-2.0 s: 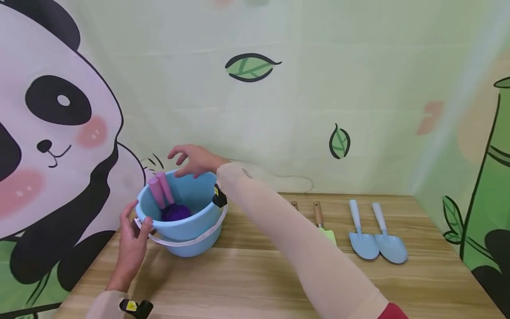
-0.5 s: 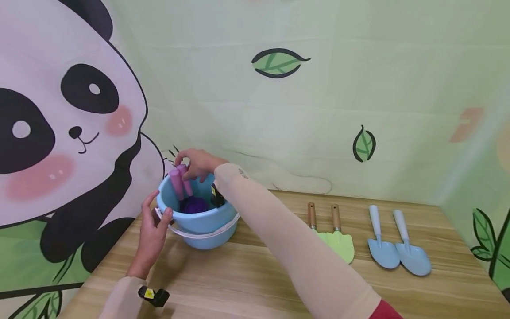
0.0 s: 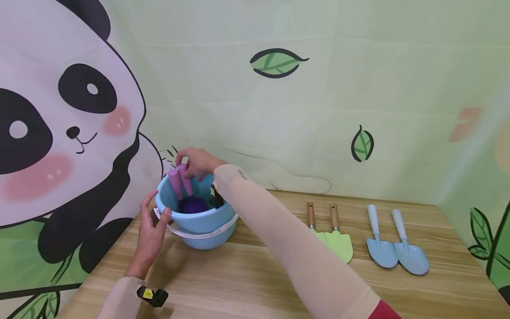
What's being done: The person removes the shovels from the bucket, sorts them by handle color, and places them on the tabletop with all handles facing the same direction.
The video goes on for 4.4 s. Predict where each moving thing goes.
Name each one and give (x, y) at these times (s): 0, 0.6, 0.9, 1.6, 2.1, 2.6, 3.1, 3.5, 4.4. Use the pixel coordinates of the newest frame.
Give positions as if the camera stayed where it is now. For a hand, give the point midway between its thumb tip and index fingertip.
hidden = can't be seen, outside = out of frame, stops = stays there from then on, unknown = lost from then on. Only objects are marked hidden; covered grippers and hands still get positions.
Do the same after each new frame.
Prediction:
purple shovel with pink handle: (190, 194) (191, 194) (193, 192) (195, 183) (197, 177) (201, 169) (205, 160) (207, 153) (223, 141)
right hand: (184, 171) (186, 170) (189, 168) (193, 158) (197, 152) (199, 142) (203, 134) (207, 126) (223, 110)

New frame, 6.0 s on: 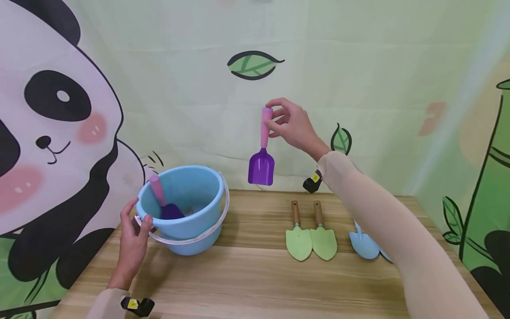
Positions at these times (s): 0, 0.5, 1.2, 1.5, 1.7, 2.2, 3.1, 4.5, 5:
purple shovel with pink handle: (264, 149) (267, 156) (269, 177) (267, 190) (268, 198) (270, 212) (268, 226) stops
right hand: (261, 118) (265, 127) (267, 147) (266, 160) (267, 167) (268, 179) (266, 194) stops

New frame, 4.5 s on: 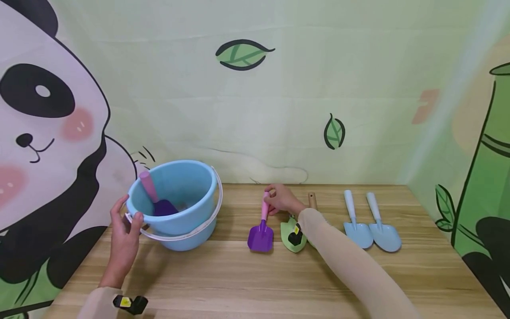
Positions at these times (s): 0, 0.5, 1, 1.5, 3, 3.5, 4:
right hand: (261, 192) (262, 192) (264, 187) (265, 183) (236, 167) (216, 168) (187, 170)

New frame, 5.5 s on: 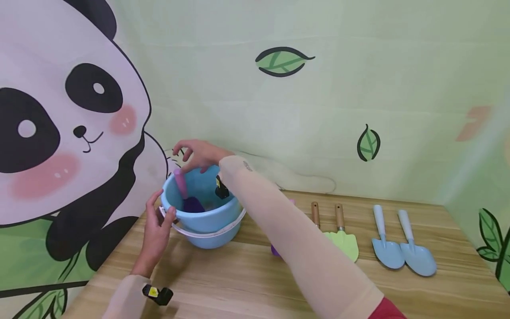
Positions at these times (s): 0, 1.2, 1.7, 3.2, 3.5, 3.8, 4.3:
purple shovel with pink handle: (186, 198) (186, 197) (187, 197) (194, 163) (197, 156) (204, 149) (225, 136)
right hand: (179, 164) (180, 175) (182, 174) (191, 135) (195, 127) (204, 118) (222, 105)

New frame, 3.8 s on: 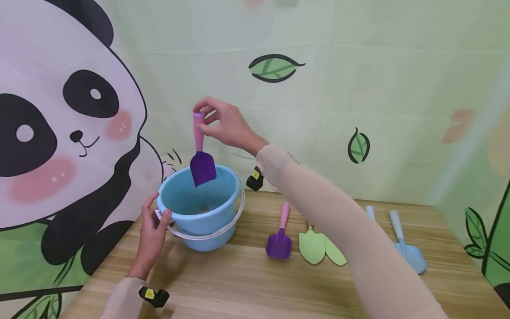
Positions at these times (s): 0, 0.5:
purple shovel with pink handle: (199, 152) (219, 139)
right hand: (199, 122) (217, 109)

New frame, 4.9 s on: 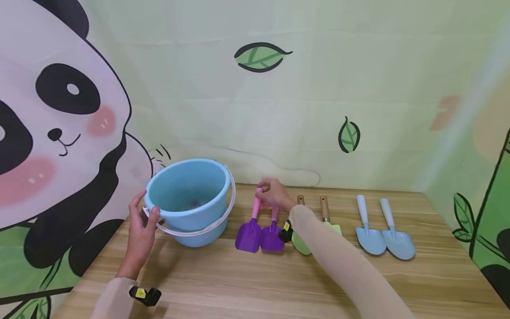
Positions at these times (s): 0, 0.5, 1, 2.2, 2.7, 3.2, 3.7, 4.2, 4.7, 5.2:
left hand: (158, 195) (158, 195) (158, 195) (158, 195) (158, 195) (158, 195) (152, 194) (151, 188) (170, 181) (191, 178)
right hand: (254, 188) (254, 189) (255, 190) (259, 186) (260, 187) (262, 188) (268, 188) (270, 190) (277, 191) (288, 191)

